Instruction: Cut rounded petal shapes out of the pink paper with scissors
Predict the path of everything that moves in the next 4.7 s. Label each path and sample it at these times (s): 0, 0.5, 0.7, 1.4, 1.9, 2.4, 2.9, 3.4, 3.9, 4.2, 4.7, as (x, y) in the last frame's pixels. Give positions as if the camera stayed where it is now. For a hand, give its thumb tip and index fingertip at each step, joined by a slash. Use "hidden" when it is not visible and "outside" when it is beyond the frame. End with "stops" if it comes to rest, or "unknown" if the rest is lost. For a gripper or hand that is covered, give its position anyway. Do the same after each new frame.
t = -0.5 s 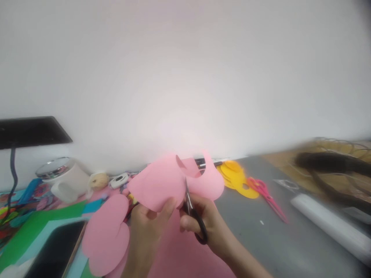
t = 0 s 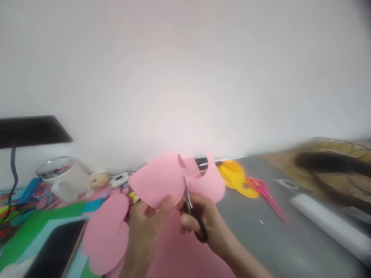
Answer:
left hand: (174, 195)/(172, 200) (173, 196)/(168, 199) (175, 197)/(170, 197) (174, 197)/(168, 196) (173, 196)/(165, 192) (176, 197)/(172, 201) (172, 197)/(168, 203) (174, 198)/(169, 197) (177, 199)/(171, 199) (175, 197)/(172, 197) (171, 197)/(167, 199)
right hand: (177, 220)/(181, 214) (171, 228)/(178, 219) (173, 225)/(182, 219) (174, 223)/(181, 219) (173, 225)/(179, 218) (174, 223)/(179, 217) (172, 220)/(178, 216) (173, 219)/(184, 215) (176, 216)/(183, 214) (175, 220)/(180, 216) (176, 217)/(179, 215)

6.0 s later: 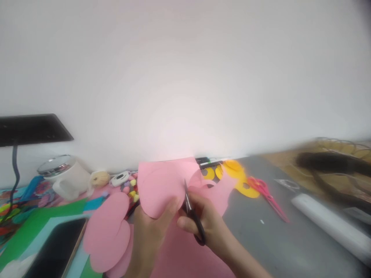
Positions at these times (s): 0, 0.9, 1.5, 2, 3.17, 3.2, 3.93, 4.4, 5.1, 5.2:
left hand: (178, 196)/(171, 199) (176, 195)/(172, 201) (174, 194)/(170, 208) (175, 195)/(170, 200) (174, 196)/(170, 203) (174, 196)/(170, 203) (173, 193)/(165, 203) (175, 193)/(163, 187) (173, 193)/(165, 196) (172, 194)/(164, 198)
right hand: (177, 221)/(186, 217) (174, 220)/(180, 217) (175, 220)/(179, 215) (174, 220)/(186, 216) (177, 220)/(181, 215) (177, 220)/(181, 215) (170, 223)/(177, 218) (173, 226)/(186, 217) (174, 225)/(180, 218) (174, 224)/(179, 217)

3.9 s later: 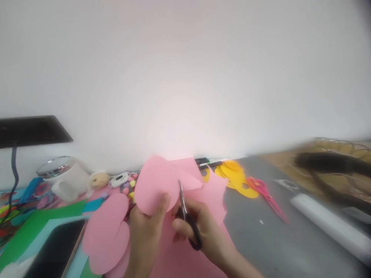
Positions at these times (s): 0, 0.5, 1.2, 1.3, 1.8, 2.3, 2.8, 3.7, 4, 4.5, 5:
left hand: (172, 195)/(164, 205) (174, 195)/(163, 189) (172, 195)/(164, 198) (171, 196)/(163, 199) (173, 194)/(167, 200) (171, 195)/(165, 208) (173, 195)/(164, 194) (170, 196)/(160, 193) (171, 196)/(162, 195) (170, 196)/(164, 205) (172, 196)/(165, 198)
right hand: (169, 225)/(176, 219) (172, 228)/(184, 219) (172, 227)/(179, 219) (173, 226)/(178, 219) (175, 228)/(177, 217) (170, 227)/(177, 220) (171, 229)/(182, 218) (171, 227)/(184, 221) (171, 224)/(181, 222) (171, 224)/(179, 220) (169, 228)/(179, 220)

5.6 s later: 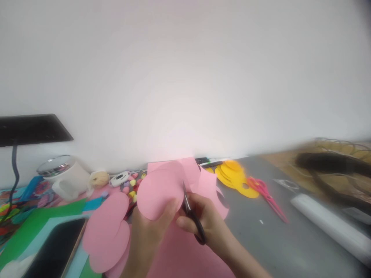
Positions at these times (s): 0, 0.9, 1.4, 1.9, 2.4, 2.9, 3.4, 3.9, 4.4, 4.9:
left hand: (174, 196)/(164, 192) (174, 197)/(169, 202) (172, 197)/(167, 208) (172, 194)/(165, 194) (175, 196)/(166, 195) (174, 196)/(170, 199) (173, 198)/(174, 206) (173, 196)/(170, 212) (171, 195)/(165, 201) (176, 197)/(171, 198)
right hand: (173, 224)/(186, 218) (172, 222)/(181, 220) (171, 224)/(178, 217) (168, 231)/(178, 219) (171, 229)/(186, 219) (170, 230)/(180, 219) (170, 229)/(179, 220) (171, 229)/(178, 220) (168, 227)/(177, 220) (172, 227)/(184, 218)

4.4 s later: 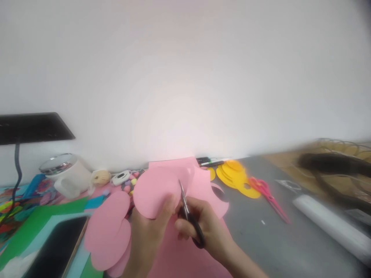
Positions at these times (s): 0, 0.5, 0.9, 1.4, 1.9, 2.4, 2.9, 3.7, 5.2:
left hand: (173, 194)/(167, 201) (178, 196)/(172, 197) (177, 196)/(172, 199) (176, 196)/(176, 210) (172, 195)/(168, 212) (175, 197)/(167, 199) (175, 196)/(168, 203) (174, 197)/(171, 211) (178, 197)/(173, 202)
right hand: (170, 227)/(179, 219) (174, 227)/(186, 217) (174, 227)/(183, 218) (175, 222)/(179, 220) (172, 227)/(177, 218) (172, 230)/(183, 220) (170, 231)/(181, 220) (172, 226)/(177, 221) (172, 229)/(189, 222)

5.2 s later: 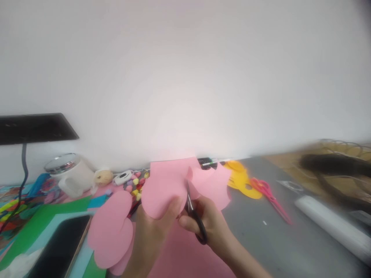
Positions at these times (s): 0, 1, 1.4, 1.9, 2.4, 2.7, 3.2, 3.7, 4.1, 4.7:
left hand: (180, 195)/(176, 200) (176, 196)/(173, 213) (172, 194)/(169, 211) (179, 195)/(173, 204) (178, 195)/(174, 200) (179, 195)/(176, 198) (180, 196)/(177, 200) (177, 195)/(176, 216) (176, 196)/(174, 218) (176, 197)/(171, 217)
right hand: (176, 225)/(192, 220) (174, 224)/(183, 224) (174, 227)/(182, 222) (173, 221)/(191, 213) (173, 222)/(192, 215) (175, 223)/(193, 213) (178, 222)/(192, 215) (173, 222)/(185, 216) (174, 222)/(182, 215) (174, 219)/(184, 209)

